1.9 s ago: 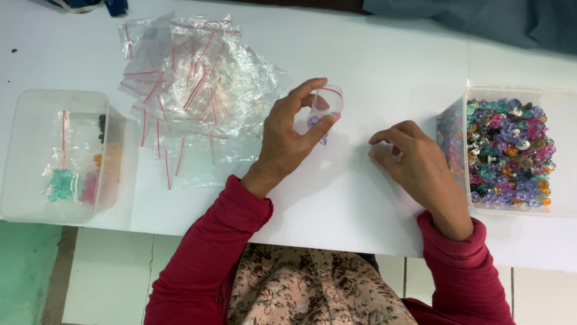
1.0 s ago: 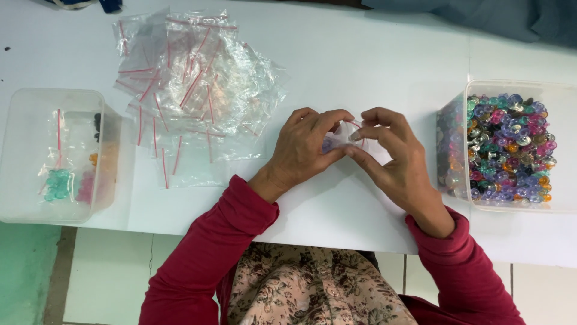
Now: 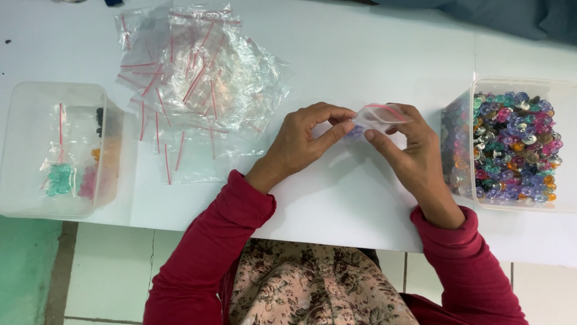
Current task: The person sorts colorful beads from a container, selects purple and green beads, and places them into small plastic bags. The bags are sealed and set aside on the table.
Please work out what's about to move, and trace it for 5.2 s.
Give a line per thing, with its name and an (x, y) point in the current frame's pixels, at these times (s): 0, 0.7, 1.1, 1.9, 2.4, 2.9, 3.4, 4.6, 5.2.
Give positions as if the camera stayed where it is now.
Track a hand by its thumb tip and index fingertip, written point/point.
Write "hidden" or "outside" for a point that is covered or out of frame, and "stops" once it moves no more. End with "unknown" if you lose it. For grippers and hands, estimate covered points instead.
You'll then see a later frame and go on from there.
small zip bag of purple beads: (370, 123) (362, 139) (361, 142) (365, 132) (365, 131) (361, 126) (368, 122) (362, 125) (365, 118)
left hand: (352, 126)/(356, 117) (353, 130)/(358, 128) (351, 128)/(355, 125) (350, 137)/(343, 137) (360, 153)/(354, 146) (356, 133)/(356, 130) (359, 137)/(358, 137) (356, 129)/(351, 135) (360, 139)/(357, 132)
right hand: (364, 132)/(369, 117) (348, 145)/(354, 135) (356, 140)/(358, 140) (353, 137)/(359, 138) (367, 126)/(369, 138) (368, 126)/(368, 129) (373, 121)/(373, 125) (361, 131)/(367, 132) (360, 131)/(364, 134)

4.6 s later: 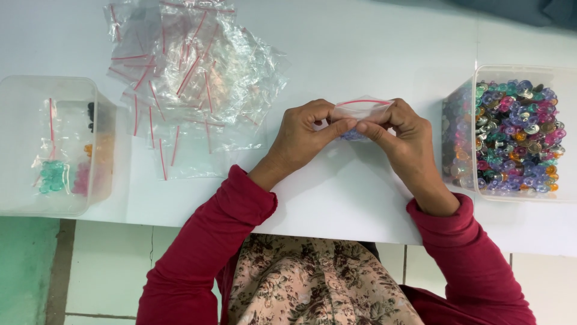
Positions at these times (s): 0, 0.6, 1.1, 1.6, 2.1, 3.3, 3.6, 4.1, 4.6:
small zip bag of purple beads: (360, 118) (363, 111) (368, 105) (355, 112) (359, 123) (367, 121) (367, 131) (369, 137) (368, 121)
left hand: (354, 122)/(348, 128) (358, 132)/(355, 126) (351, 124)/(349, 112) (357, 130)/(355, 121) (354, 127)/(352, 124) (364, 142)/(363, 136) (363, 146)/(356, 149) (362, 152)/(353, 154) (352, 125)/(350, 125)

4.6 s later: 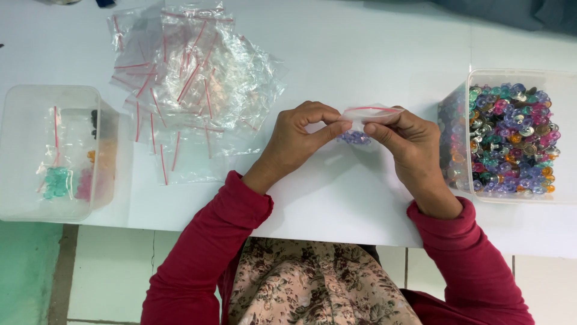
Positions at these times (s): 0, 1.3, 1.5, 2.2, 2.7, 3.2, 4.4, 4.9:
small zip bag of purple beads: (364, 124) (357, 119) (356, 122) (359, 120) (358, 122) (360, 135) stops
left hand: (348, 127)/(346, 127) (343, 119)/(343, 112) (342, 119)/(342, 114) (344, 119)/(343, 113) (343, 121)/(344, 117) (353, 131)/(355, 126) (354, 133)/(354, 128) (349, 127)/(348, 124)
right hand: (362, 125)/(364, 123) (371, 121)/(374, 121) (377, 117)/(379, 114) (380, 116)/(382, 112) (380, 117)/(382, 115) (363, 131)/(365, 121) (346, 140)/(352, 135) (332, 144)/(341, 143)

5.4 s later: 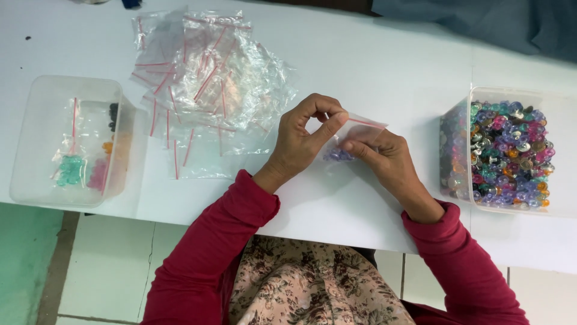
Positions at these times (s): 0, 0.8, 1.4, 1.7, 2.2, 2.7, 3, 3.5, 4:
small zip bag of purple beads: (354, 137) (175, 163) (7, 158) (12, 163) (32, 167) (59, 144) (51, 150) (54, 161) (54, 161)
left hand: (344, 116)/(343, 116) (150, 144)/(153, 145) (20, 186)/(20, 182) (23, 183)/(21, 176) (79, 177)/(90, 171) (98, 172)/(106, 165) (95, 173)/(103, 164) (123, 161)/(129, 144) (386, 189)/(373, 187)
right hand: (343, 144)/(342, 150) (228, 162)/(223, 139) (81, 127)/(46, 97) (76, 120)/(49, 132) (82, 143)/(56, 159) (96, 135)/(90, 136) (86, 139)/(74, 146) (179, 98)/(171, 93) (501, 168)/(482, 145)

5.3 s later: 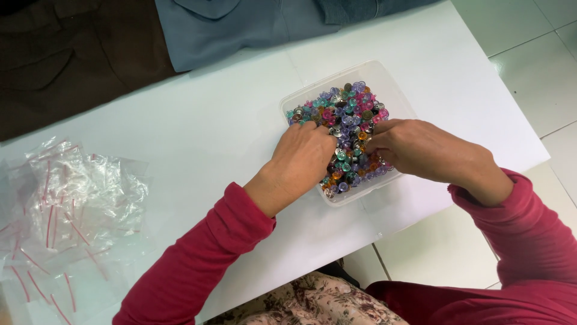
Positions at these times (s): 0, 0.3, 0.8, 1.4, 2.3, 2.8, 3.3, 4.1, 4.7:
left hand: (318, 162)/(321, 154) (310, 150)/(322, 139) (308, 136)/(319, 106) (319, 153)/(320, 107) (311, 123)/(319, 128) (341, 109)/(329, 121) (342, 95)/(332, 102) (345, 106)/(351, 127) (348, 122)/(354, 140)
right hand: (379, 156)/(370, 153) (377, 125)/(364, 125) (356, 158)/(346, 151) (369, 116)/(351, 93) (408, 132)/(374, 108) (376, 118)/(353, 98) (375, 121)/(346, 100) (379, 131)/(351, 106) (384, 141)/(354, 114)

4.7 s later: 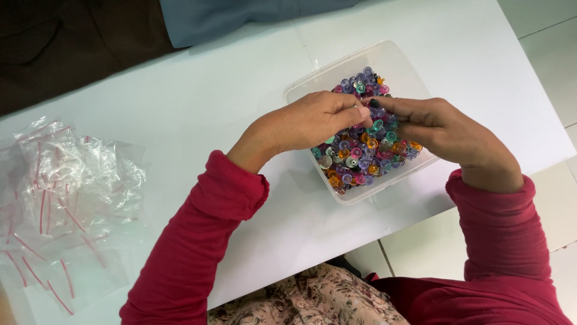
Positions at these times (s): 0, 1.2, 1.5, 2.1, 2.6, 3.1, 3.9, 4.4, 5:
translucent green bead: hidden hidden hidden (333, 122) (266, 166) (260, 174) (253, 184) (253, 184) hidden
translucent green bead: hidden hidden hidden hidden (282, 186) (255, 180) (260, 177) (260, 177) hidden
left hand: (366, 109)/(370, 130) (364, 146)/(362, 154) (363, 132)/(356, 133) (333, 125)/(327, 120) (266, 171)/(259, 165) (250, 187)/(245, 177) (357, 188)/(386, 193) (337, 133)/(348, 126) (351, 140)/(349, 126)
right hand: (400, 131)/(370, 100) (401, 146)/(362, 107) (387, 136)/(365, 114) (345, 131)/(347, 133) (282, 192)/(277, 179) (254, 181)/(251, 173) (399, 166)/(390, 157) (378, 156)/(365, 150) (357, 137)/(353, 122)

